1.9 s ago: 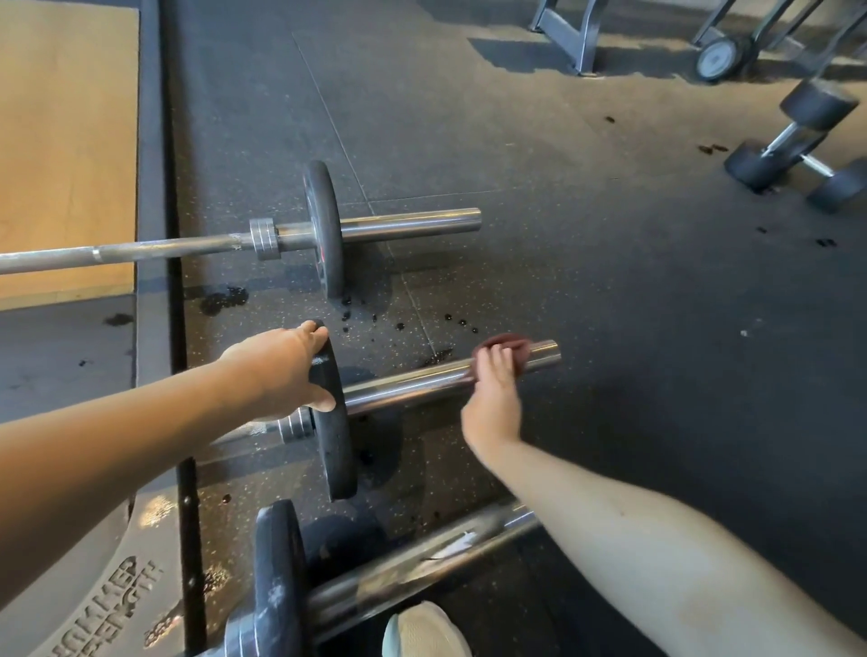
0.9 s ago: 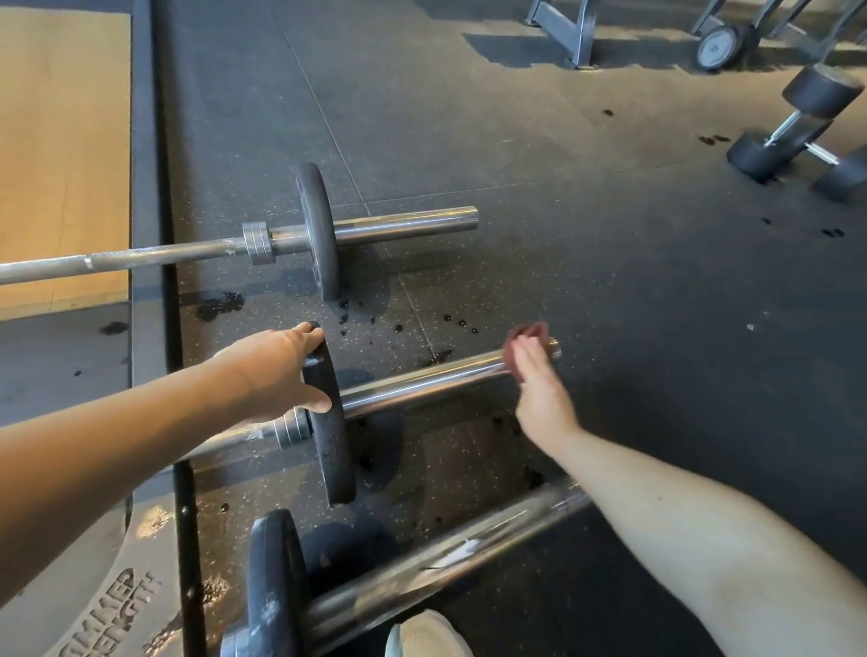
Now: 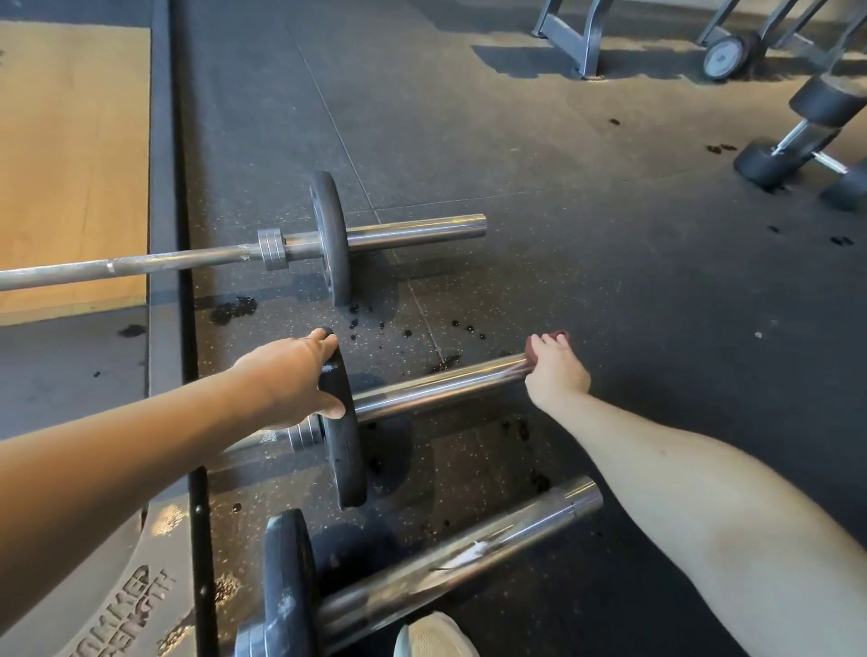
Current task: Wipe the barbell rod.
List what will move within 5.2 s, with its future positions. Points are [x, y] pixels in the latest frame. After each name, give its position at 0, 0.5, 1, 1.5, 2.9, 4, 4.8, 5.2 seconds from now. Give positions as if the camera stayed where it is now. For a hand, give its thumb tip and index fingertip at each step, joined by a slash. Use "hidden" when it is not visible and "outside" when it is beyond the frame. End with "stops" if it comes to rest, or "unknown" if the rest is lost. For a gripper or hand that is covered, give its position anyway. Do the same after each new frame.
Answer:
reddish-brown cloth: [545, 347] [420, 382] [408, 376] [546, 351] [400, 384] [419, 360] [433, 344] [367, 343]
steel barbell: [373, 404] [371, 406] [358, 411] [373, 404] [526, 368] [363, 409] [367, 388] [439, 345]
black weight plate with red labels: [343, 425] [340, 426] [339, 431] [341, 425] [334, 463] [332, 425] [334, 406] [329, 384]
left hand: [342, 405]/[335, 327] [341, 409]/[336, 329] [335, 413]/[332, 331] [341, 404]/[338, 327] [383, 375]/[367, 374] [350, 447]/[319, 341] [348, 399]/[323, 307] [345, 373]/[313, 306]
right hand: [529, 381]/[520, 349] [432, 403]/[411, 375] [380, 427]/[365, 381] [535, 396]/[534, 342] [434, 367]/[436, 360] [392, 390]/[382, 366] [414, 374]/[409, 348] [393, 347]/[380, 323]

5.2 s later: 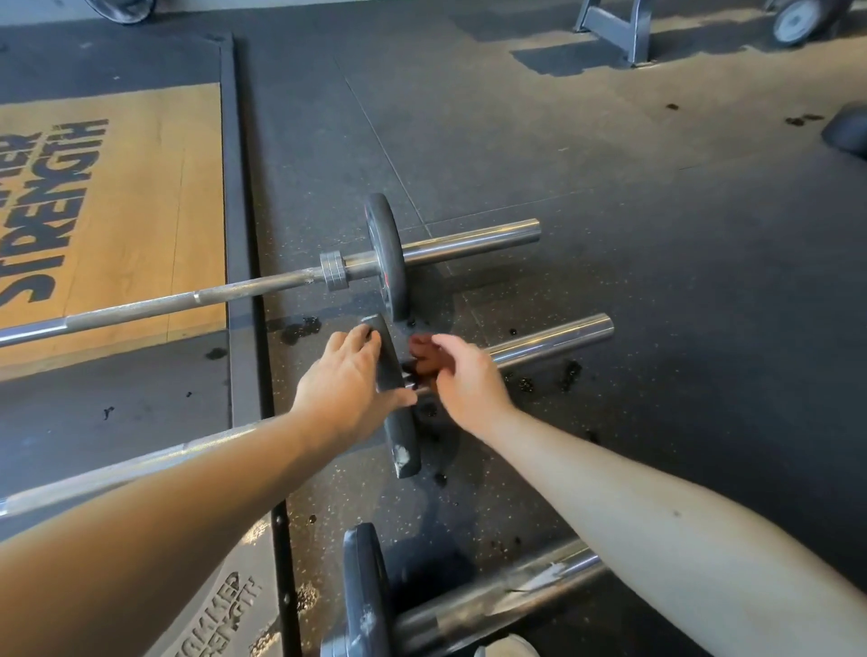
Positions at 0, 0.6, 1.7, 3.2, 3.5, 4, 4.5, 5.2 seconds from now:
reddish-brown cloth: [428, 358] [458, 349] [493, 319] [458, 324] [540, 308] [426, 366] [472, 376] [507, 376]
steel barbell: [501, 356] [417, 372] [413, 347] [410, 340] [418, 352] [484, 348] [424, 400] [432, 409]
black weight plate with red labels: [396, 400] [391, 389] [386, 361] [384, 353] [390, 368] [390, 390] [393, 417] [397, 427]
left hand: [409, 388]/[376, 324] [405, 385]/[371, 310] [397, 332]/[366, 282] [394, 319]/[364, 277] [403, 349]/[370, 289] [401, 370]/[375, 319] [382, 428]/[395, 386] [399, 419]/[377, 353]
right hand: [454, 360]/[439, 337] [452, 388]/[443, 336] [492, 340]/[486, 313] [470, 329]/[460, 317] [537, 310]/[530, 303] [431, 371]/[419, 357] [486, 370]/[483, 367] [517, 366]/[511, 368]

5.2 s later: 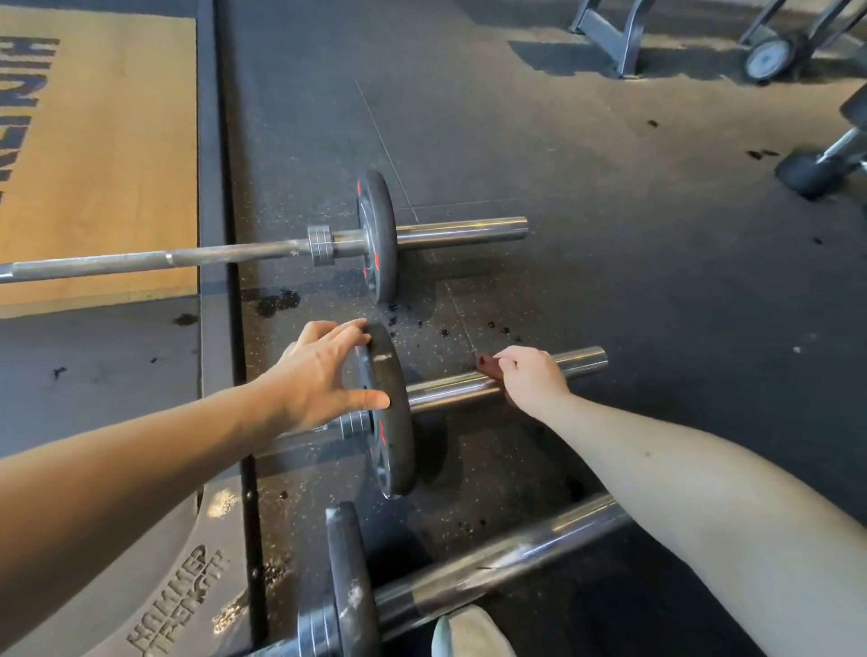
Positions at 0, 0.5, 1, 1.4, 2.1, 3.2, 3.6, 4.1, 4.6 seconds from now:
reddish-brown cloth: [490, 368] [432, 405] [515, 373] [459, 459] hidden [536, 363] [407, 349] [443, 367] [390, 372]
steel barbell: [423, 396] [426, 425] [431, 420] [351, 429] [354, 421] [352, 421] [352, 407] [348, 408] [343, 385]
black weight plate with red labels: [387, 410] [397, 433] [396, 435] [386, 430] [384, 420] [489, 398] [494, 376] [494, 376] [480, 355]
left hand: [396, 404]/[370, 336] [410, 454]/[383, 377] [409, 451]/[383, 375] [314, 441]/[313, 374] [292, 450]/[299, 425] [286, 448]/[296, 425] [307, 437]/[300, 402] [313, 431]/[297, 404] [313, 404]/[297, 384]
right hand: [502, 360]/[494, 361] [445, 397]/[434, 405] [519, 360]/[508, 368] [354, 425]/[417, 378] [371, 406]/[391, 410] [508, 349]/[543, 355] [416, 359]/[412, 343] [423, 401]/[419, 366] [376, 410]/[371, 355]

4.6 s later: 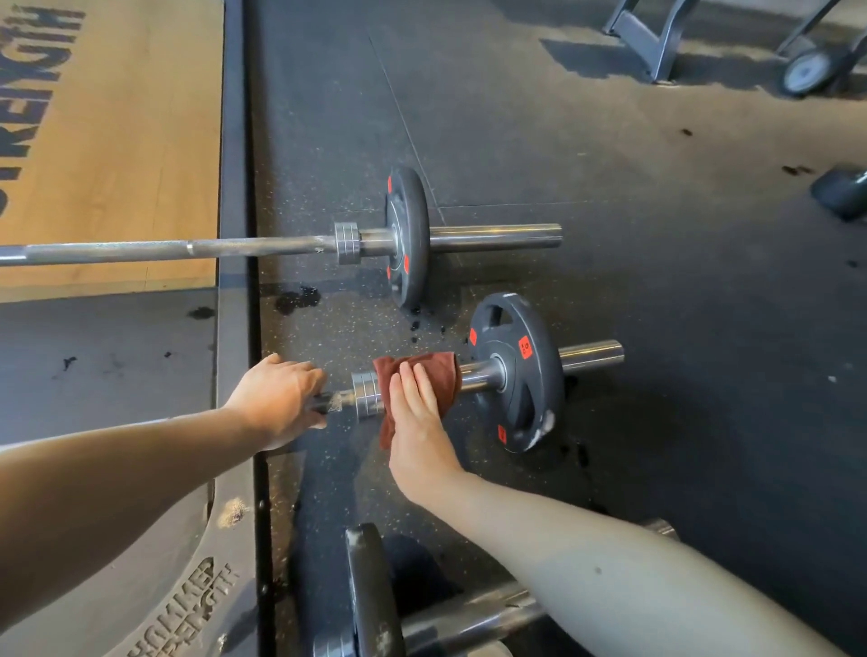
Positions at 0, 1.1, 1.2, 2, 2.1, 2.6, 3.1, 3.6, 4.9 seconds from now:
reddish-brown cloth: [416, 383] [424, 379] [423, 380] [432, 383] [422, 390] [425, 385] [428, 368] [440, 384] [411, 347]
steel barbell: [366, 394] [367, 395] [367, 395] [370, 405] [369, 404] [369, 400] [367, 388] [369, 400] [359, 360]
black weight plate with red labels: [515, 373] [510, 372] [510, 374] [515, 381] [514, 384] [514, 378] [509, 362] [513, 376] [493, 334]
left hand: [333, 412]/[318, 390] [337, 414]/[323, 388] [337, 406]/[324, 399] [337, 413]/[318, 415] [336, 414]/[316, 414] [341, 416]/[331, 401] [368, 424]/[339, 358] [348, 412]/[331, 392] [330, 376]/[314, 366]
right hand: [399, 423]/[397, 364] [409, 405]/[397, 369] [407, 407]/[395, 370] [402, 411]/[389, 383] [408, 429]/[392, 377] [414, 426]/[396, 373] [409, 394]/[391, 357] [445, 419]/[431, 368] [388, 378]/[385, 333]

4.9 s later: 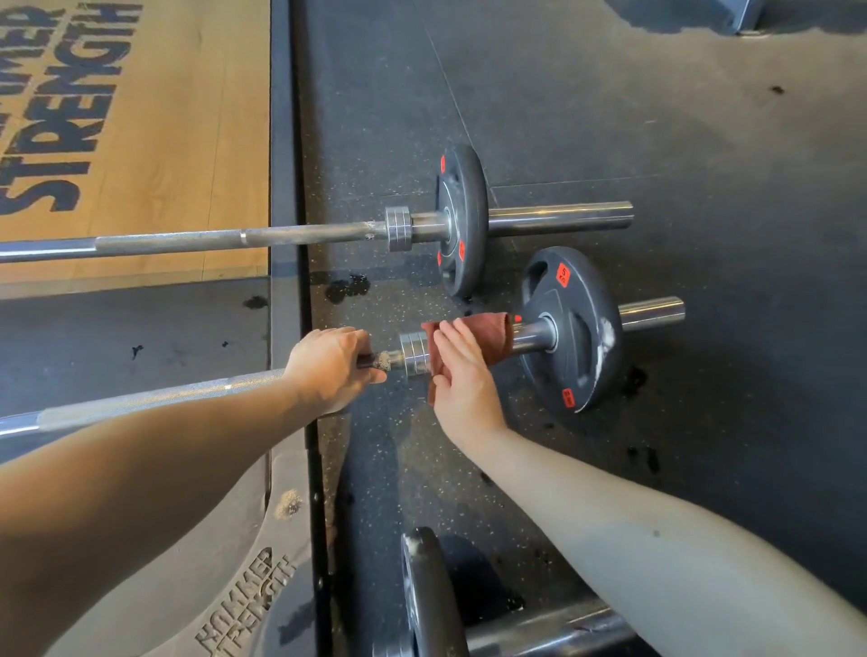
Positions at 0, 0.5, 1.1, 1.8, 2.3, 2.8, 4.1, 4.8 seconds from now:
reddish-brown cloth: [470, 341] [483, 329] [469, 383] [483, 443] [506, 442] [581, 471] [626, 466] [497, 478]
steel barbell: [415, 354] [416, 343] [422, 383] [431, 425] [428, 421] [427, 414] [424, 404] [429, 414]
black weight plate with red labels: [569, 331] [561, 317] [574, 350] [594, 396] [596, 406] [600, 414] [585, 392] [465, 423]
left hand: [385, 370]/[369, 359] [385, 360]/[365, 348] [387, 395]/[375, 381] [390, 432]/[378, 415] [391, 431]/[380, 410] [376, 415]/[386, 387] [369, 422]/[392, 389] [373, 442]/[391, 403]
right hand: [445, 374]/[442, 326] [459, 366]/[452, 317] [464, 374]/[455, 385] [460, 421]/[453, 426] [515, 418]/[493, 434] [542, 420]/[560, 438] [600, 406]/[622, 408] [458, 412]/[491, 422]

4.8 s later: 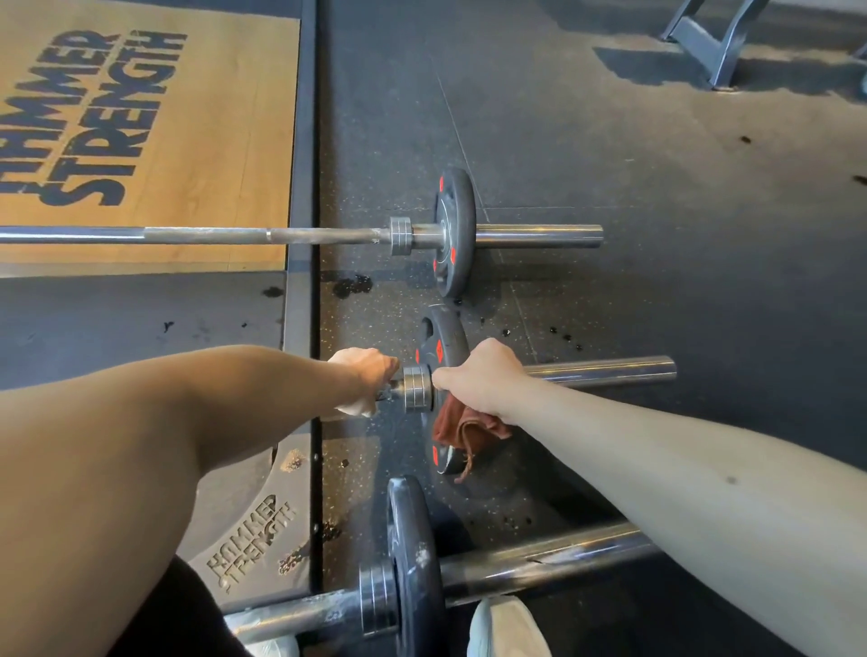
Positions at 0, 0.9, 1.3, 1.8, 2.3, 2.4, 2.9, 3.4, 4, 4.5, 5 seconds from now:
reddish-brown cloth: [467, 428] [540, 383] [567, 367] [573, 354] hidden hidden hidden [463, 374] [313, 464] outside outside
steel barbell: [416, 387] [415, 390] [412, 394] [410, 380] [405, 324] [404, 316] [406, 318] [381, 312] [295, 328] [68, 372] outside
black weight plate with red labels: [444, 387] [445, 391] [441, 395] [440, 382] [434, 321] [432, 313] [434, 316] [435, 307] [432, 330] [419, 302] [384, 320]
left hand: [368, 407]/[384, 376] [370, 403]/[373, 364] [308, 397]/[328, 370] [311, 373]/[331, 358] [307, 321]/[326, 303] [307, 316]/[325, 297] [310, 329]/[312, 301] [284, 354]/[295, 323] [122, 402]/[157, 368] outside outside
right hand: [439, 375]/[465, 384] [520, 401]/[514, 359] [521, 396]/[509, 368] [513, 386]/[513, 322] [481, 355]/[489, 300] [475, 352]/[485, 297] [471, 345]/[486, 299] [454, 336]/[479, 305] [245, 440]/[323, 354] outside outside

